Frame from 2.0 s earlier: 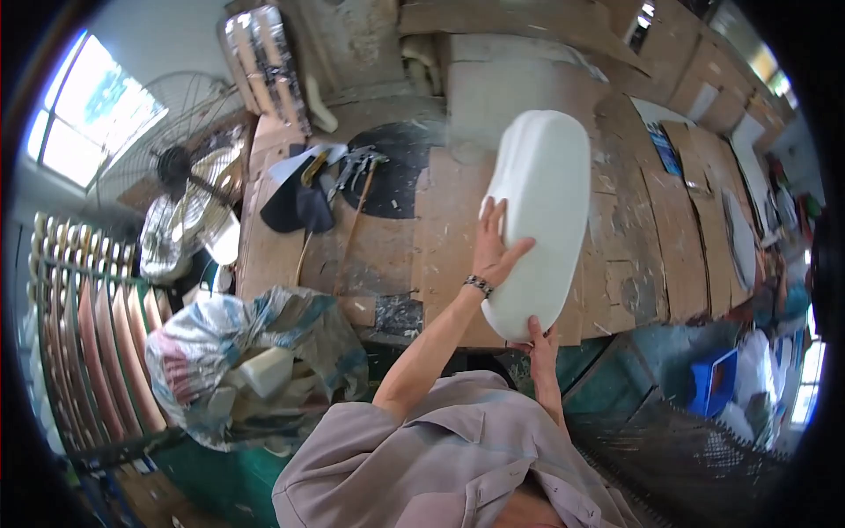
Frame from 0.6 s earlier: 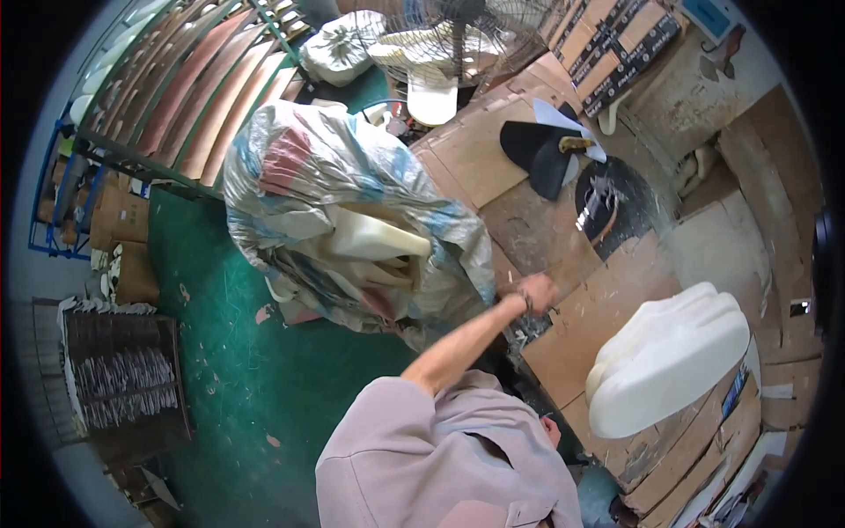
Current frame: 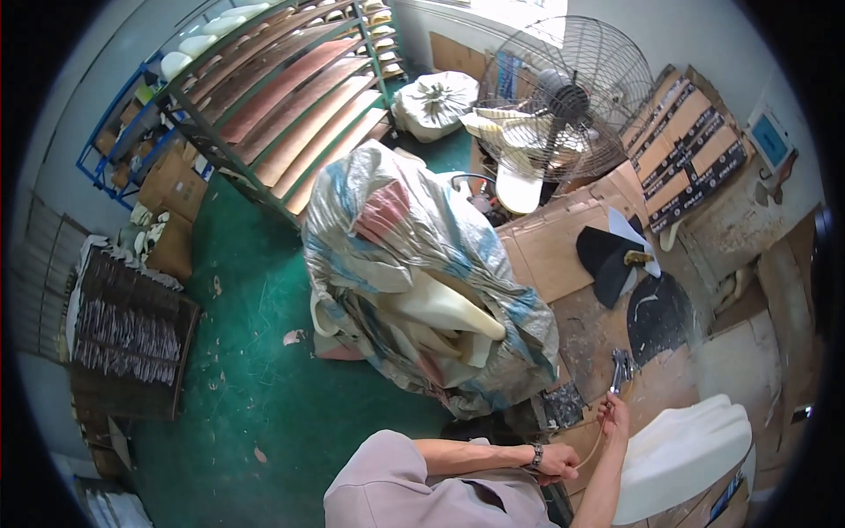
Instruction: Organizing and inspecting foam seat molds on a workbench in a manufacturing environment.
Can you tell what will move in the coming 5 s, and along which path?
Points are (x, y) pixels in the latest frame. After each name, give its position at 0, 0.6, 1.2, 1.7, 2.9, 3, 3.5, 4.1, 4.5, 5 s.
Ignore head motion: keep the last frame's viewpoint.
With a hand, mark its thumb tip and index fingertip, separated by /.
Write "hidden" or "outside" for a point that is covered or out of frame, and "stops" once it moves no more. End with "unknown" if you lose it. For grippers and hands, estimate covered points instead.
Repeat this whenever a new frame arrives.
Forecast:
metal spray gun with hose: (619, 371) (710, 413) outside outside hidden hidden outside outside outside hidden
left hand: (576, 473)/(562, 474) (488, 440)/(450, 294) unknown
right hand: (617, 388)/(612, 394) (642, 456)/(651, 441) outside outside unknown

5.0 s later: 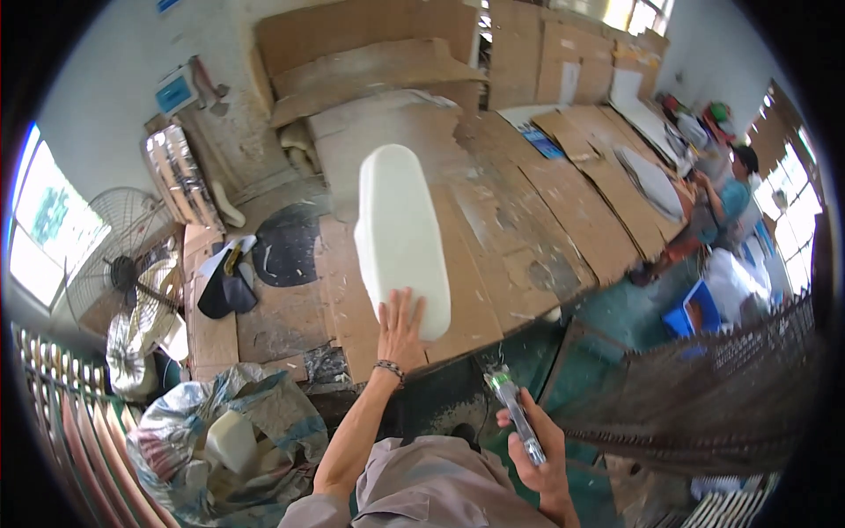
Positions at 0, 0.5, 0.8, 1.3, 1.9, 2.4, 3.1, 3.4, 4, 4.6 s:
white foam seat mold: (404, 240) (404, 240) (404, 240) (404, 240) (404, 240) (404, 240) (404, 240) (404, 240) (398, 247) (376, 247)
metal spray gun with hose: (514, 412) (522, 396) (521, 412) (540, 430) (549, 457) (563, 458) (573, 458) (576, 447) (571, 432) (509, 433)
left hand: (428, 345)/(421, 297) (428, 347)/(418, 302) (422, 350)/(416, 313) (370, 435)/(366, 427) (365, 442)/(362, 438) (374, 448)/(372, 445) (382, 399)/(380, 392) (374, 334)/(384, 329) (374, 331)/(391, 328) (357, 323)/(375, 305)
right hand: (515, 438)/(523, 393) (508, 413)/(533, 372) (513, 424)/(537, 382) (522, 449)/(545, 410) (540, 470)/(552, 436) (553, 478)/(566, 442) (567, 473)/(576, 440) (566, 460)/(582, 428) (561, 443)/(580, 410) (501, 444)/(508, 412)

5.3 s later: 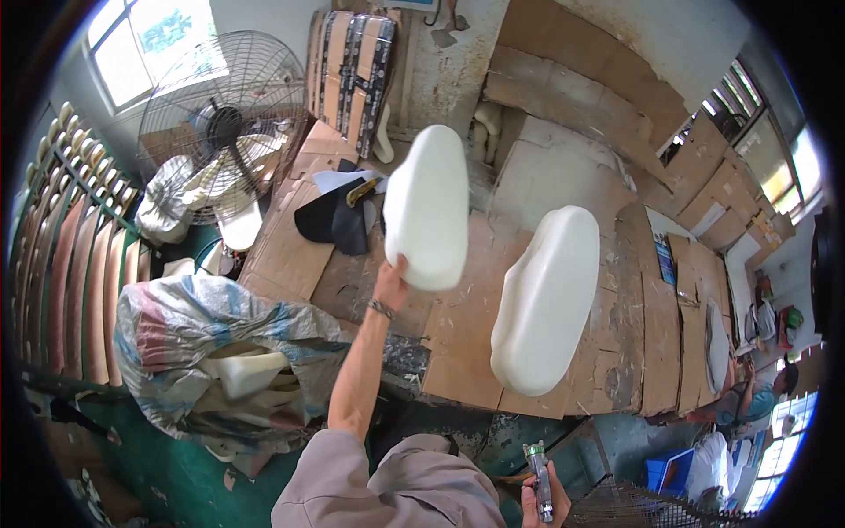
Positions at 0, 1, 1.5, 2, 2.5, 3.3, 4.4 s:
white foam seat mold: (429, 209) (410, 205) stops
metal spray gun with hose: (540, 478) (605, 487) (594, 519) outside outside outside (614, 486)
left hand: (401, 253)/(409, 246) (379, 402)/(380, 403) (379, 418)/(378, 419) (390, 420)/(390, 419) (387, 435)/(386, 433) (473, 381)/(470, 372) (490, 359)/(510, 347)
right hand: (535, 485)/(545, 470) (595, 492)/(622, 469) (591, 524)/(613, 504) outside/(604, 518) outside outside (604, 494)/(625, 471)

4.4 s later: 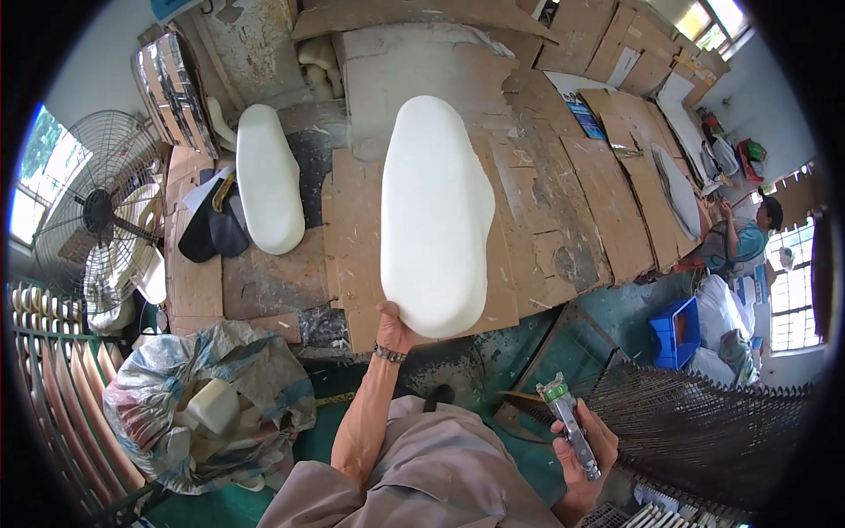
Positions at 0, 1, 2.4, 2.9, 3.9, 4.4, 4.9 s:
white foam seat mold: (434, 216) (314, 259) (323, 278) (205, 215) stops
metal spray gun with hose: (568, 422) (444, 361) (428, 357) (417, 354) (497, 394) (538, 412) (520, 380)
left hand: (382, 303)/(412, 276) (305, 352)/(326, 322) (317, 346)/(330, 327) (204, 288)/(216, 271) (486, 407)/(497, 388) (530, 425)/(555, 404) (543, 452)/(566, 435)
right hand: (557, 436)/(579, 400) (443, 374)/(444, 334) (427, 372)/(428, 336) (418, 369)/(417, 334) (477, 389)/(477, 360) (520, 409)/(527, 378) (522, 429)/(540, 381)

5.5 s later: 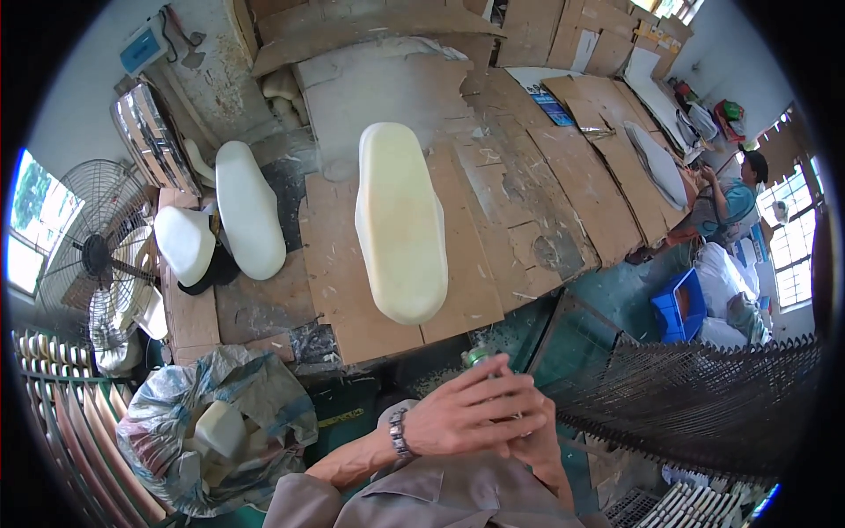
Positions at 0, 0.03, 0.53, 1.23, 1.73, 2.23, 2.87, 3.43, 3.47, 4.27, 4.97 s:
metal spray gun with hose: (485, 366) (496, 370) (553, 415) (547, 421) (541, 401) (547, 417) (535, 417) (537, 415) (545, 411) (571, 451) (582, 449)
left hand: (499, 440)/(528, 419) (498, 440)/(525, 414) (382, 382)/(380, 371) (477, 423)/(475, 400) (553, 454)/(572, 447) (564, 475)/(578, 471) (537, 490)/(575, 482) (548, 494)/(579, 484) (551, 499)/(581, 488) (367, 441)/(368, 441) (377, 349)/(375, 340)
right hand: (495, 418)/(500, 370) (498, 414)/(505, 368) (544, 430)/(562, 393) (544, 439)/(558, 398) (541, 434)/(558, 397) (531, 444)/(568, 410) (521, 447)/(554, 408) (531, 439)/(552, 404) (533, 438)/(553, 404) (565, 466)/(573, 434) (576, 466)/(581, 437)

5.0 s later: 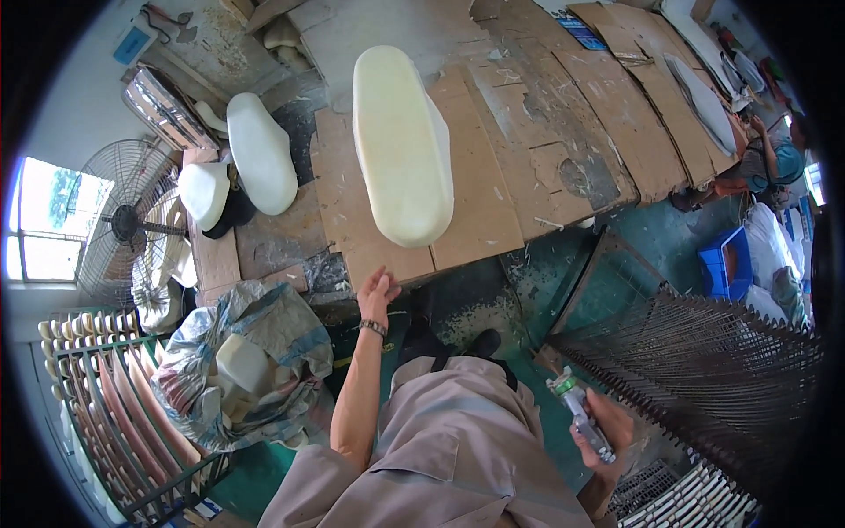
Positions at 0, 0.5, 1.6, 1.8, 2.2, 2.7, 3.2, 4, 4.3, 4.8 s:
yellowish foam seat mold: (401, 147) (403, 145) (254, 162) (200, 184) (197, 210) (188, 204) (190, 161) stops
metal spray gun with hose: (581, 413) (597, 407) (482, 353) (452, 344) (421, 327) (389, 317) (400, 317) (399, 273) (473, 299) (463, 319)
left hand: (385, 276)/(385, 268) (391, 241)/(386, 230) (298, 258)/(290, 239) (247, 258)/(238, 248) (230, 266)/(223, 259) (221, 256)/(215, 252) (282, 197)/(285, 186) (425, 355)/(435, 330) (401, 347)/(392, 317) (397, 309)/(395, 298)
right hand: (572, 433)/(581, 397) (586, 422)/(605, 384) (486, 363)/(485, 327) (458, 356)/(455, 319) (427, 337)/(422, 304) (398, 328)/(390, 295) (399, 330)/(402, 292) (418, 336)/(418, 289) (458, 312)/(482, 261) (453, 331)/(484, 285)

